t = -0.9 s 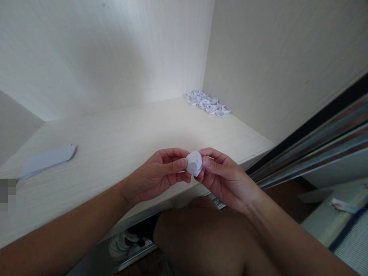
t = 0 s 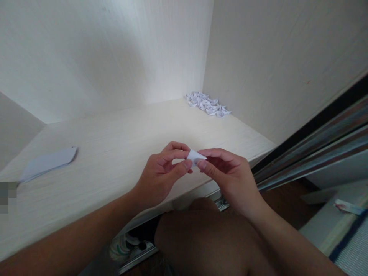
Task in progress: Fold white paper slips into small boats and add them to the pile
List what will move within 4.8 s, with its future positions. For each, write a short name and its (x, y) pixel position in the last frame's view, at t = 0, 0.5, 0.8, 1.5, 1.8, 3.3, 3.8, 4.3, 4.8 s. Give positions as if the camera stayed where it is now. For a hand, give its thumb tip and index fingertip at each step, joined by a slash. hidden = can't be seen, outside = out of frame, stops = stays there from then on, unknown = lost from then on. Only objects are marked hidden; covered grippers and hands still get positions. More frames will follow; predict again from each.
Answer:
small folded white paper boat: (195, 157) (194, 160) (194, 160) (188, 156) (192, 156) (192, 159) (192, 158) (194, 160) (189, 157)
left hand: (194, 162)/(200, 162) (193, 162)/(202, 163) (191, 161)/(202, 165) (186, 152)/(196, 156) (189, 156)/(198, 159) (190, 159)/(197, 164) (189, 157)/(195, 159) (193, 161)/(192, 160) (188, 155)/(187, 157)
right hand: (195, 162)/(197, 154) (188, 167)/(188, 155) (187, 165)/(185, 155) (193, 156)/(191, 147) (195, 151)/(195, 140) (198, 161)/(195, 143) (184, 170)/(189, 150) (185, 164)/(184, 160) (180, 161)/(181, 165)

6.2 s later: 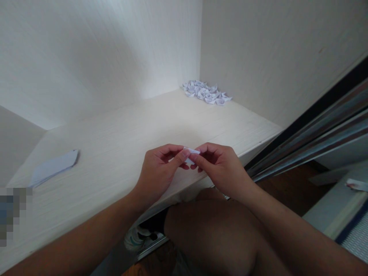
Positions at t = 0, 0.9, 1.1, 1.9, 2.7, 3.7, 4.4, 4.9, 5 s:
small folded white paper boat: (191, 155) (198, 147) (198, 148) (196, 151) (198, 157) (195, 158) (192, 154) (189, 158) (192, 159)
left hand: (191, 150)/(190, 151) (196, 157)/(191, 151) (195, 156)/(196, 151) (192, 154)/(195, 147) (189, 157)/(194, 155) (195, 159)/(196, 160) (191, 157)/(188, 157) (194, 159)/(196, 159) (194, 159)/(197, 160)
right hand: (182, 156)/(189, 160) (193, 153)/(198, 150) (195, 154)/(196, 151) (193, 158)/(195, 153) (190, 164)/(195, 160) (187, 162)/(192, 164) (187, 158)/(189, 157) (186, 162)/(186, 166) (187, 163)/(187, 167)

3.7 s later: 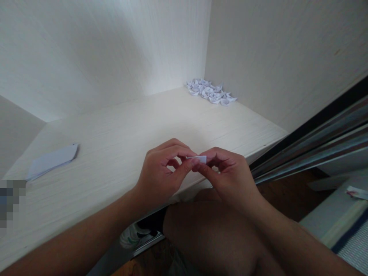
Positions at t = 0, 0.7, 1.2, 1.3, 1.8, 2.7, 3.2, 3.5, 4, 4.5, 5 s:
small folded white paper boat: (198, 159) (196, 154) (192, 159) (196, 160) (190, 161) (198, 155) (198, 153) (196, 154) (204, 160) (204, 154) (203, 154)
left hand: (199, 160)/(199, 161) (195, 158)/(191, 158) (198, 160)/(200, 160) (198, 161)/(201, 162) (191, 153)/(188, 160) (204, 162)/(196, 171) (201, 157)/(191, 155) (198, 156)/(193, 156) (204, 172)/(208, 154) (202, 167)/(207, 160) (198, 161)/(200, 158)
right hand: (189, 163)/(195, 165) (190, 158)/(192, 158) (189, 163)/(188, 167) (190, 164)/(190, 168) (190, 156)/(188, 168) (197, 158)/(200, 170) (195, 156)/(202, 165) (199, 158)/(200, 155) (205, 170)/(205, 160) (206, 166)/(206, 161) (205, 157)/(207, 162)

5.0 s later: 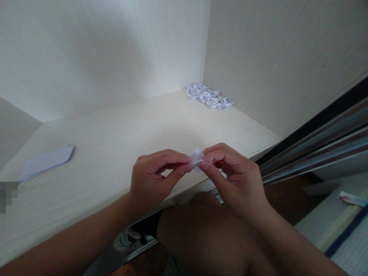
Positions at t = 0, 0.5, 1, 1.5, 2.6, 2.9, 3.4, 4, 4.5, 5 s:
small folded white paper boat: (197, 159) (195, 159) (194, 158) (195, 158) (194, 160) (193, 159) (192, 162) (194, 169) (192, 166) (195, 167)
left hand: (192, 165)/(193, 163) (191, 164)/(192, 164) (189, 160)/(187, 158) (185, 160)/(185, 156) (187, 161)/(193, 158) (190, 160)/(194, 156) (191, 162)/(189, 161) (192, 165)/(187, 165) (194, 164)/(187, 163) (193, 166)/(192, 156)
right hand: (199, 162)/(200, 167) (194, 160)/(199, 164) (194, 157)/(202, 156) (194, 159)/(202, 153) (196, 158)/(201, 160) (197, 158)/(199, 159) (192, 160)/(196, 158) (186, 165)/(191, 168) (188, 164)/(190, 165) (189, 166)/(193, 159)

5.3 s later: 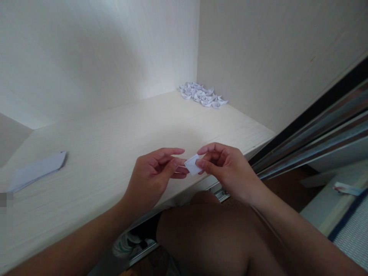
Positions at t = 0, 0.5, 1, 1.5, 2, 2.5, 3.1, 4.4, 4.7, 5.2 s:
small folded white paper boat: (193, 164) (192, 167) (192, 165) (193, 164) (189, 163) (187, 161) stops
left hand: (184, 158)/(185, 153) (192, 170)/(191, 163) (189, 169)/(190, 161) (189, 173)/(194, 164) (188, 169)/(192, 162) (188, 166)/(191, 162) (187, 166)/(190, 158) (185, 159)/(190, 156) (186, 157)/(191, 155) (186, 156)/(189, 155)
right hand: (190, 162)/(198, 154) (193, 165)/(194, 162) (190, 171)/(188, 163) (192, 173)/(193, 157) (189, 170)/(193, 159) (190, 165)/(191, 161) (191, 158)/(192, 159) (191, 154)/(189, 163) (191, 155)/(189, 161) (189, 156)/(187, 160)

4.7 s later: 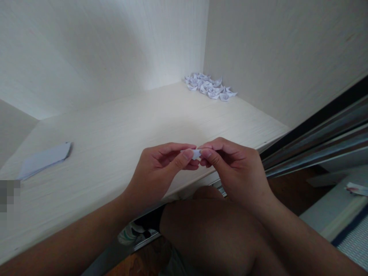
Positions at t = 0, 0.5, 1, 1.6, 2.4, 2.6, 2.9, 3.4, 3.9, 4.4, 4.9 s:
small folded white paper boat: (195, 154) (194, 153) (193, 155) (192, 161) (192, 154) (190, 150) (184, 145) (176, 135) (171, 134) (172, 134) (172, 139)
left hand: (194, 151)/(198, 149) (193, 150)/(196, 149) (193, 151)/(196, 153) (194, 157)/(193, 163) (193, 148)/(190, 151) (191, 152)/(190, 144) (184, 145)/(185, 140) (172, 135)/(174, 132) (165, 134)/(168, 129) (166, 138)/(165, 130) (167, 141)/(167, 134)
right hand: (199, 149)/(197, 155) (196, 150)/(195, 154) (194, 154)/(195, 157) (192, 157)/(191, 163) (196, 152)/(196, 160) (197, 150)/(198, 156) (188, 145)/(188, 145) (181, 135)/(183, 138) (175, 131)/(178, 132) (176, 131)/(180, 130) (175, 136)/(180, 135)

